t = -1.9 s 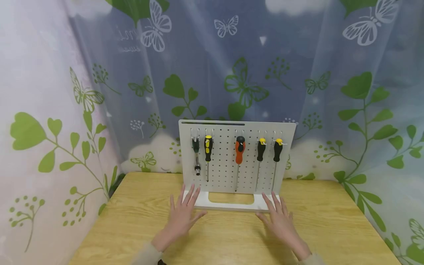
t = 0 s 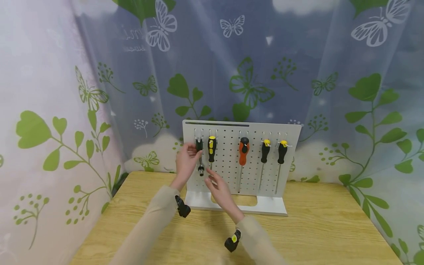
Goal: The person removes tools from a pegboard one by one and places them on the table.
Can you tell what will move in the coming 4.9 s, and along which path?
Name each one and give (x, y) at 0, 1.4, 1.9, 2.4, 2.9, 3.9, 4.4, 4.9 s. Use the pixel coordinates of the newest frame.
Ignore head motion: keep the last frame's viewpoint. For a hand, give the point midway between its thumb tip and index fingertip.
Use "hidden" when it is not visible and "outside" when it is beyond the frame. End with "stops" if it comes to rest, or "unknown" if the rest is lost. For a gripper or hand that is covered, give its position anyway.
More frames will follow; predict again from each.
green-handled ratchet wrench: (200, 157) (201, 161) (201, 163) (201, 163) (200, 166) (199, 190) (197, 199) (194, 208)
left hand: (201, 148) (203, 150) (203, 147) (203, 148) (203, 150) (201, 173) (199, 181) (197, 189)
right hand: (207, 171) (205, 170) (203, 172) (204, 174) (204, 176) (202, 198) (200, 208) (197, 217)

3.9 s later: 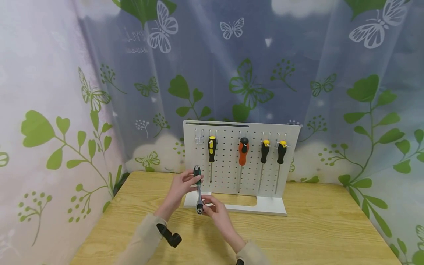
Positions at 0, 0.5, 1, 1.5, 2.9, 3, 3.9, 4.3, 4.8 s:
green-handled ratchet wrench: (199, 189) (197, 198) (194, 208) (192, 214) (187, 221) (187, 222) (187, 229) stops
left hand: (201, 172) (199, 181) (197, 189) (195, 195) (191, 201) (190, 201) (190, 208) stops
right hand: (202, 198) (200, 207) (197, 216) (194, 223) (189, 227) (188, 228) (189, 233) stops

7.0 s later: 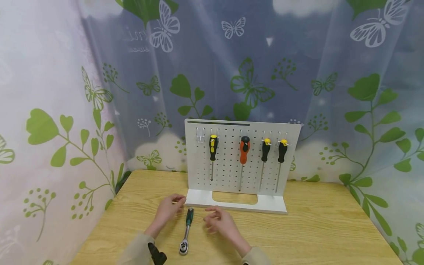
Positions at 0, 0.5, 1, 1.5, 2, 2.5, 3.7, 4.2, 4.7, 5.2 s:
black screwdriver with yellow grip spots: (213, 157) (213, 157) (213, 157) (213, 157) (213, 157) (213, 159) (211, 163) (210, 165) (211, 167) (210, 174)
left hand: (187, 195) (189, 179) (193, 164) (200, 152) (208, 148) (210, 145) (210, 146) (209, 147) (209, 149) (208, 156)
right hand: (206, 210) (217, 195) (219, 178) (217, 167) (214, 167) (214, 169) (211, 174) (210, 175) (211, 176) (210, 185)

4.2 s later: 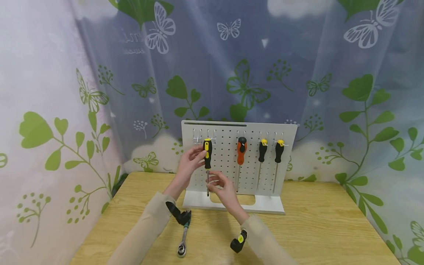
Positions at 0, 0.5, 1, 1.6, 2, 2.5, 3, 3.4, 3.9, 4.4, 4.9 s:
black screwdriver with yellow grip spots: (207, 166) (208, 168) (207, 176) (206, 193) (204, 203) (205, 213) (206, 224) (207, 229) (207, 233) stops
left hand: (206, 148) (206, 150) (205, 157) (204, 173) (203, 182) (204, 192) (205, 201) (206, 206) (208, 209) stops
right hand: (208, 176) (208, 177) (207, 186) (206, 201) (205, 212) (206, 223) (205, 233) (206, 238) (206, 242) stops

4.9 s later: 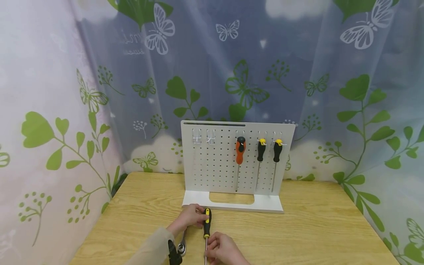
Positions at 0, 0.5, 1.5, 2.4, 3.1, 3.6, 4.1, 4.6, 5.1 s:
left hand: (207, 211) (207, 211) (204, 190) (216, 162) (230, 148) (235, 145) (238, 146) (239, 149) (240, 150)
right hand: (207, 243) (207, 243) (225, 215) (242, 183) (238, 175) (237, 178) (237, 181) (237, 184) (237, 187)

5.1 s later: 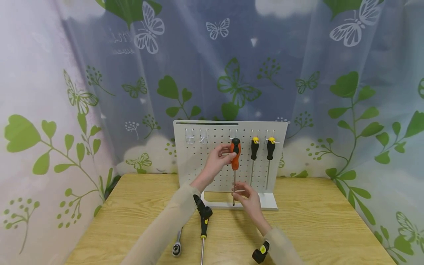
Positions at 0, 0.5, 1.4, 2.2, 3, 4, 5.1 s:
orange-handled screwdriver: (235, 167) (234, 169) (231, 186) (229, 208) (229, 226) (228, 237) (227, 237)
left hand: (233, 149) (232, 150) (228, 165) (227, 186) (228, 205) (227, 215) (226, 216)
right hand: (232, 186) (232, 189) (229, 209) (228, 230) (229, 250) (230, 259) (230, 258)

